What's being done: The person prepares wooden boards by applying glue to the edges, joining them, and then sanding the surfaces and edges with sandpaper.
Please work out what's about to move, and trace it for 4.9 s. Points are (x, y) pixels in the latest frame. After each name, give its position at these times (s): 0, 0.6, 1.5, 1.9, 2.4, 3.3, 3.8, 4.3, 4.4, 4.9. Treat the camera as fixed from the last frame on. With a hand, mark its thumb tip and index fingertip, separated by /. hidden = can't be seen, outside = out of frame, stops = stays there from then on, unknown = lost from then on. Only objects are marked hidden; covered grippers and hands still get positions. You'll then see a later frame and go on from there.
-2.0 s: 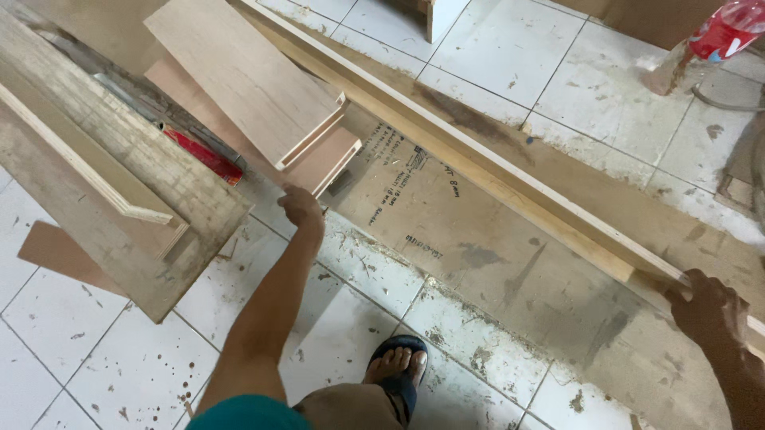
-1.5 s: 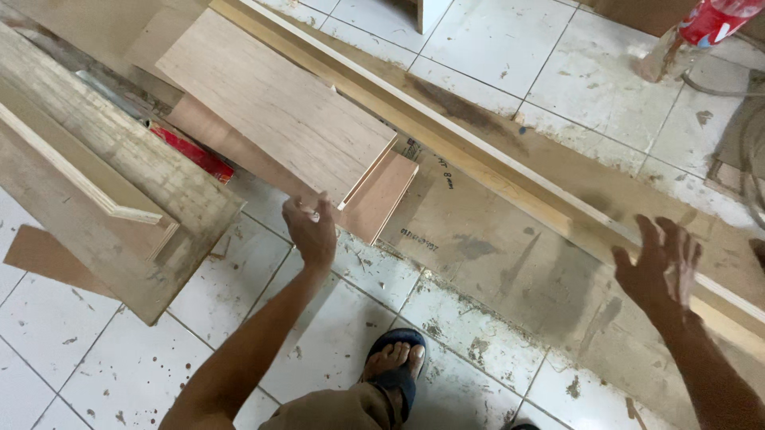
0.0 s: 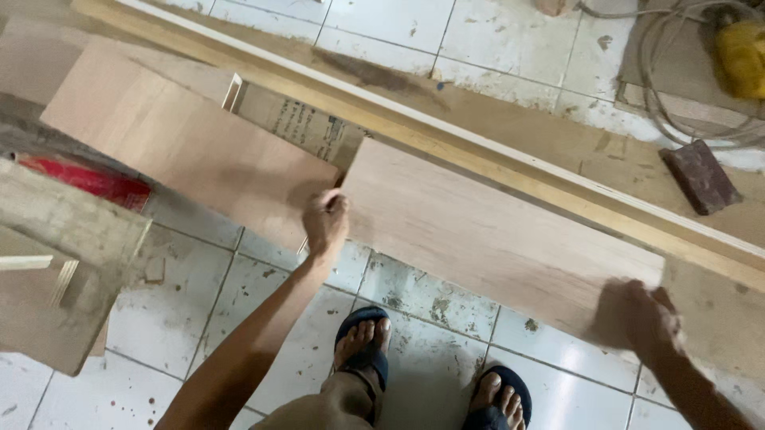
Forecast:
pale hollow plywood board: (500, 239) (644, 264) (638, 266) (648, 269) (670, 288) (635, 97) (441, 165) (473, 225) (499, 227) (592, 253)
left hand: (342, 200)/(350, 199) (476, 215)/(470, 184) (522, 286)/(517, 232) (539, 273)/(534, 227) (559, 240)/(560, 213) (682, 161)/(613, 104) (536, 263)/(454, 213) (522, 282)/(572, 282) (554, 289)/(599, 288) (603, 320)/(631, 294)
right hand: (636, 289)/(637, 305) outside (690, 302)/(713, 273) (690, 303)/(708, 277) (679, 310)/(690, 277) (688, 252)/(626, 252) (550, 257)/(534, 279) (590, 306)/(560, 319) (619, 313)/(584, 317) outside

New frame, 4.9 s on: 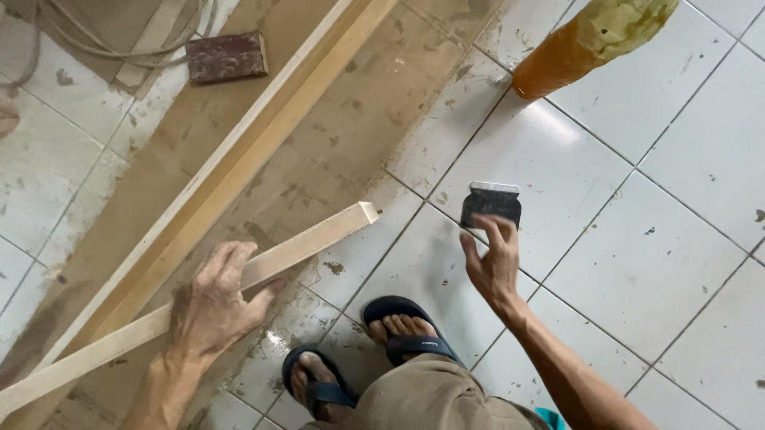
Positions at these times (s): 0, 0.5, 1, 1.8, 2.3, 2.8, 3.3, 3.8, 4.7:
pale hollow plywood board: (167, 320) (180, 316) (202, 316) (230, 295) (222, 283) (218, 293) (213, 301) (207, 295) (211, 293)
dark brown sanding block: (226, 59) (217, 65) (456, 210) (381, 211) (382, 210) (382, 220) (380, 207) (375, 205) (392, 233)
left hand: (277, 286)/(257, 252) (271, 294)/(261, 272) (279, 292)/(267, 272) (318, 271)/(303, 252) (308, 277)/(305, 245) (307, 275)/(302, 246) (291, 284)/(303, 247) (301, 273)/(302, 249) (327, 271)/(313, 243)
right hand: (463, 230)/(471, 214) (223, 74)/(194, 31) (469, 199)/(448, 186) (382, 206)/(382, 189) (388, 206)/(383, 195) (389, 215)/(383, 201) (384, 201)/(378, 187) (383, 208)/(379, 190) (379, 210)/(384, 205)

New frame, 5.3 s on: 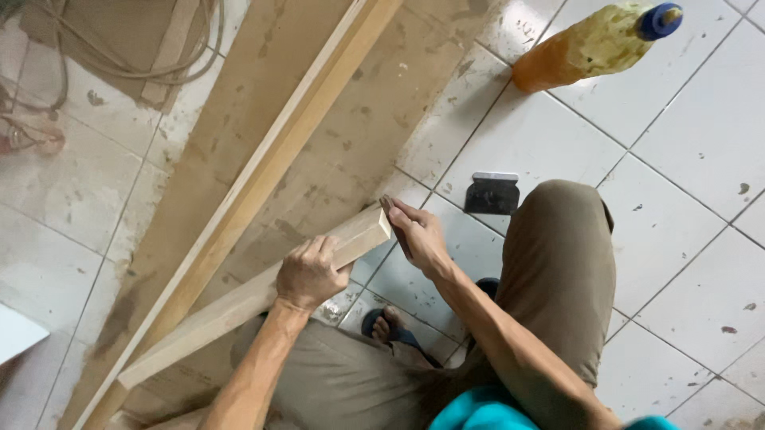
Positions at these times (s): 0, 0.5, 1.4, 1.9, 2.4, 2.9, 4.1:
pale hollow plywood board: (256, 295) (262, 300) (250, 304) (249, 310) (242, 295) (244, 304) (250, 301)
dark brown sanding block: (396, 225) (399, 229) (399, 234) (390, 212) (370, 188) (391, 235) (383, 215)
left hand: (353, 256)/(337, 244) (358, 258)/(340, 248) (353, 258)/(338, 247) (345, 255)/(328, 243) (338, 236)/(316, 231) (357, 255)/(329, 247) (357, 256)/(333, 251)
right hand: (385, 205)/(389, 194) (380, 206)/(382, 192) (382, 213)/(384, 194) (373, 193)/(372, 174) (362, 180)/(363, 163) (373, 222)/(374, 198) (365, 207)/(365, 187)

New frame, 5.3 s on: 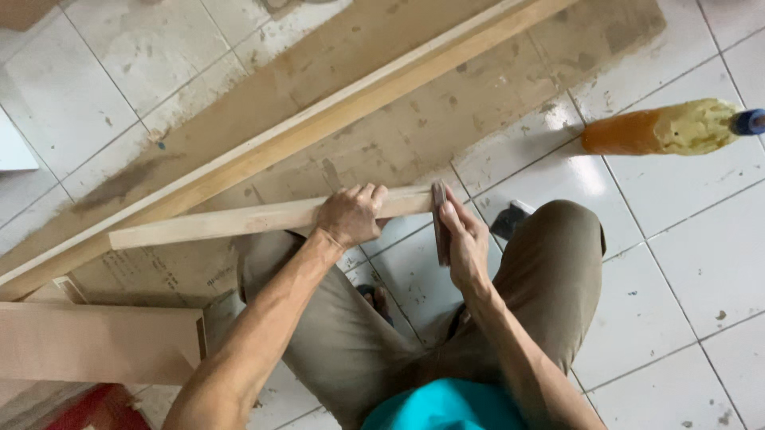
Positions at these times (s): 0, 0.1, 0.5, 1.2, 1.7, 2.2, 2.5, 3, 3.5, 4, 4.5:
pale hollow plywood board: (273, 217) (269, 215) (275, 216) (282, 212) (297, 218) (294, 216) (299, 211) (295, 208) (296, 211) stops
dark brown sanding block: (441, 223) (436, 198) (439, 199) (444, 223) (441, 219) (435, 207) (439, 198) (436, 215) (437, 204) (432, 210) (435, 201)
left hand: (381, 214)/(373, 201) (382, 213)/(374, 202) (381, 213)/(375, 201) (385, 212)/(375, 198) (397, 218)/(378, 200) (392, 215)/(374, 199) (395, 215)/(376, 198) (389, 217)/(374, 200) stops
right hand: (441, 188)/(445, 172) (434, 185)/(440, 170) (436, 180)/(442, 165) (443, 206)/(448, 188) (442, 204)/(445, 188) (439, 192)/(440, 183) (439, 186)/(439, 180) (441, 199)/(443, 185) (438, 190)/(441, 179) (444, 188)/(444, 183) (437, 185)/(436, 178)

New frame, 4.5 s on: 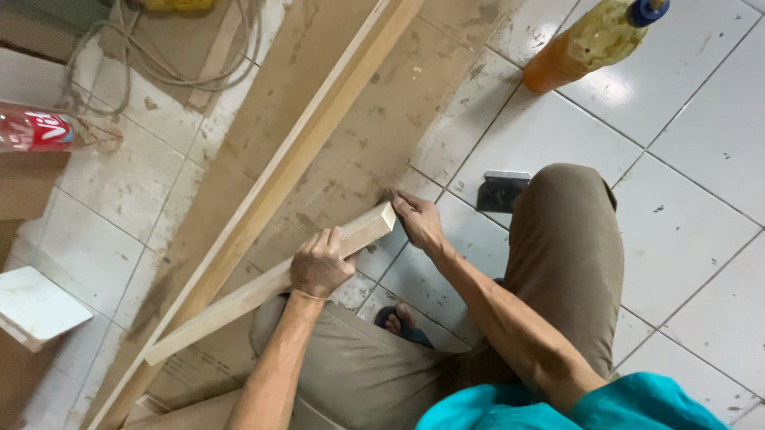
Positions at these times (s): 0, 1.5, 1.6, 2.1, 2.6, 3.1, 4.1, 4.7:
dark brown sanding block: (398, 210) (396, 211) (399, 226) (389, 209) (391, 226) (393, 212) (448, 205) (392, 210)
right hand: (389, 196)/(392, 188) (385, 200)/(387, 189) (387, 208)/(390, 193) (382, 199)/(385, 184) (376, 204)/(378, 186) (382, 197)/(385, 186) (450, 183)/(450, 174) (379, 198)/(384, 190)

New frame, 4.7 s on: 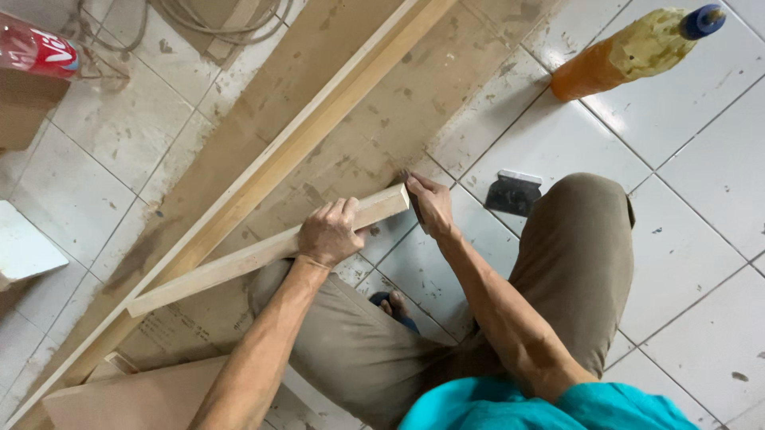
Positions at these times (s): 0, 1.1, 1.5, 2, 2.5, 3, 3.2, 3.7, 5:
dark brown sanding block: (414, 198) (428, 209) (417, 206) (413, 203) (411, 197) (413, 210) (406, 194) (421, 225) (442, 216)
right hand: (403, 183)/(407, 177) (422, 186)/(425, 178) (405, 182)/(408, 175) (405, 181)/(407, 170) (400, 175)/(403, 162) (401, 191)/(404, 175) (400, 175)/(402, 160) (408, 194)/(412, 177) (447, 190)/(447, 170)

